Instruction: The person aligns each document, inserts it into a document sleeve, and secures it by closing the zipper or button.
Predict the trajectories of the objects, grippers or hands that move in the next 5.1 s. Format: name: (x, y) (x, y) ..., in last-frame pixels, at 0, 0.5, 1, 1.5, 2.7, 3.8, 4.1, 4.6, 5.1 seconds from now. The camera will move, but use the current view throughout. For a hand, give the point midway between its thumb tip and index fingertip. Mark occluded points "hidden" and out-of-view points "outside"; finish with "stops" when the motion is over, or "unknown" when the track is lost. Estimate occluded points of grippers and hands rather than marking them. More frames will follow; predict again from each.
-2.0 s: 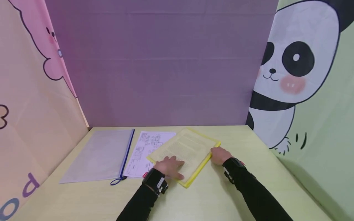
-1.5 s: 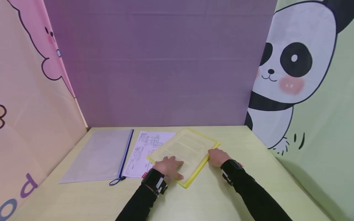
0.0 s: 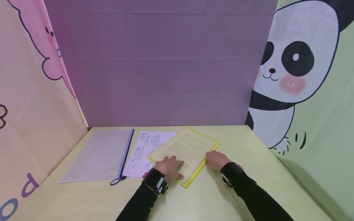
right hand: (209, 161) (209, 162) (209, 163) (209, 163) (206, 167) (205, 168) stops

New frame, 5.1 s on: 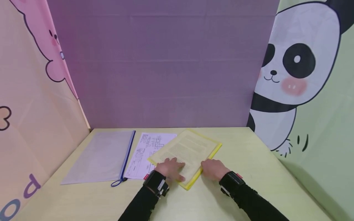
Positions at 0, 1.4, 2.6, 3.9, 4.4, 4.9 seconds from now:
right hand: (206, 171) (204, 174) (206, 172) (213, 164) stops

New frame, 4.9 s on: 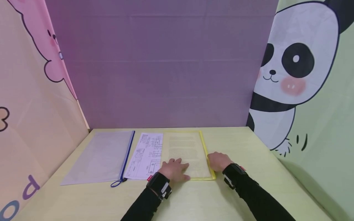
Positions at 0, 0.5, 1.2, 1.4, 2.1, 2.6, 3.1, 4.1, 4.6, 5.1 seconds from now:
right hand: (212, 163) (213, 164) (213, 167) (213, 168) (214, 170) (215, 170) (216, 173) (218, 177) (219, 177) (213, 168)

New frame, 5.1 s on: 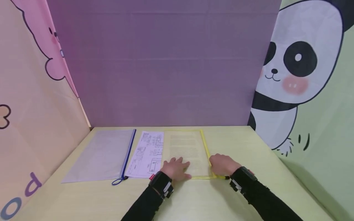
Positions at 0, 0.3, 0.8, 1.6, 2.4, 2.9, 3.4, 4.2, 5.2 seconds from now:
yellow zipper sleeve with document: (186, 153) (187, 153) (187, 152) (201, 154) (221, 154) (229, 155) (233, 154) stops
clear sleeve with blue zipper: (103, 155) (103, 155) (103, 155) (103, 155) (103, 156) (102, 157) (102, 149) (134, 118) (172, 120)
left hand: (191, 170) (190, 169) (182, 169) (122, 154) (84, 166) (80, 166) (80, 143) (121, 108) (153, 120)
right hand: (214, 167) (201, 161) (185, 162) (202, 164) (225, 163) (233, 164) (236, 164) (203, 151) (185, 142)

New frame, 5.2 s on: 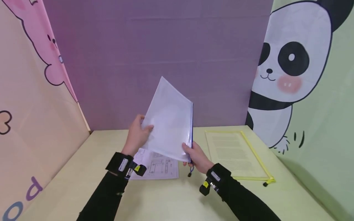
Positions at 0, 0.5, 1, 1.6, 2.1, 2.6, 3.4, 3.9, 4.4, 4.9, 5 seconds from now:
clear sleeve with blue zipper: (169, 122) (176, 147) (176, 157) (168, 157) (169, 157) (173, 156) stops
white sheet with diagrams: (155, 156) (155, 156) (155, 156) (148, 156) stops
left hand: (151, 122) (158, 147) (161, 163) (154, 166) (165, 170) (178, 173) unknown
right hand: (183, 143) (191, 156) (194, 170) (200, 180) (196, 185) (184, 189) (181, 188) (182, 187) (184, 183) (186, 180) (186, 180)

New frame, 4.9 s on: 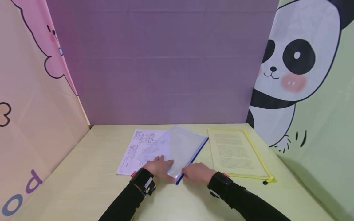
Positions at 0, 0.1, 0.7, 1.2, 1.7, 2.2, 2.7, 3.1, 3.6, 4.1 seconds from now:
clear sleeve with blue zipper: (175, 152) (175, 152) (175, 152) (176, 152) (176, 152) (178, 153) (180, 153) (182, 154) stops
right hand: (186, 177) (186, 177) (187, 176) (188, 175) (189, 174) (190, 175) (192, 175) (195, 173) (195, 174) (193, 178)

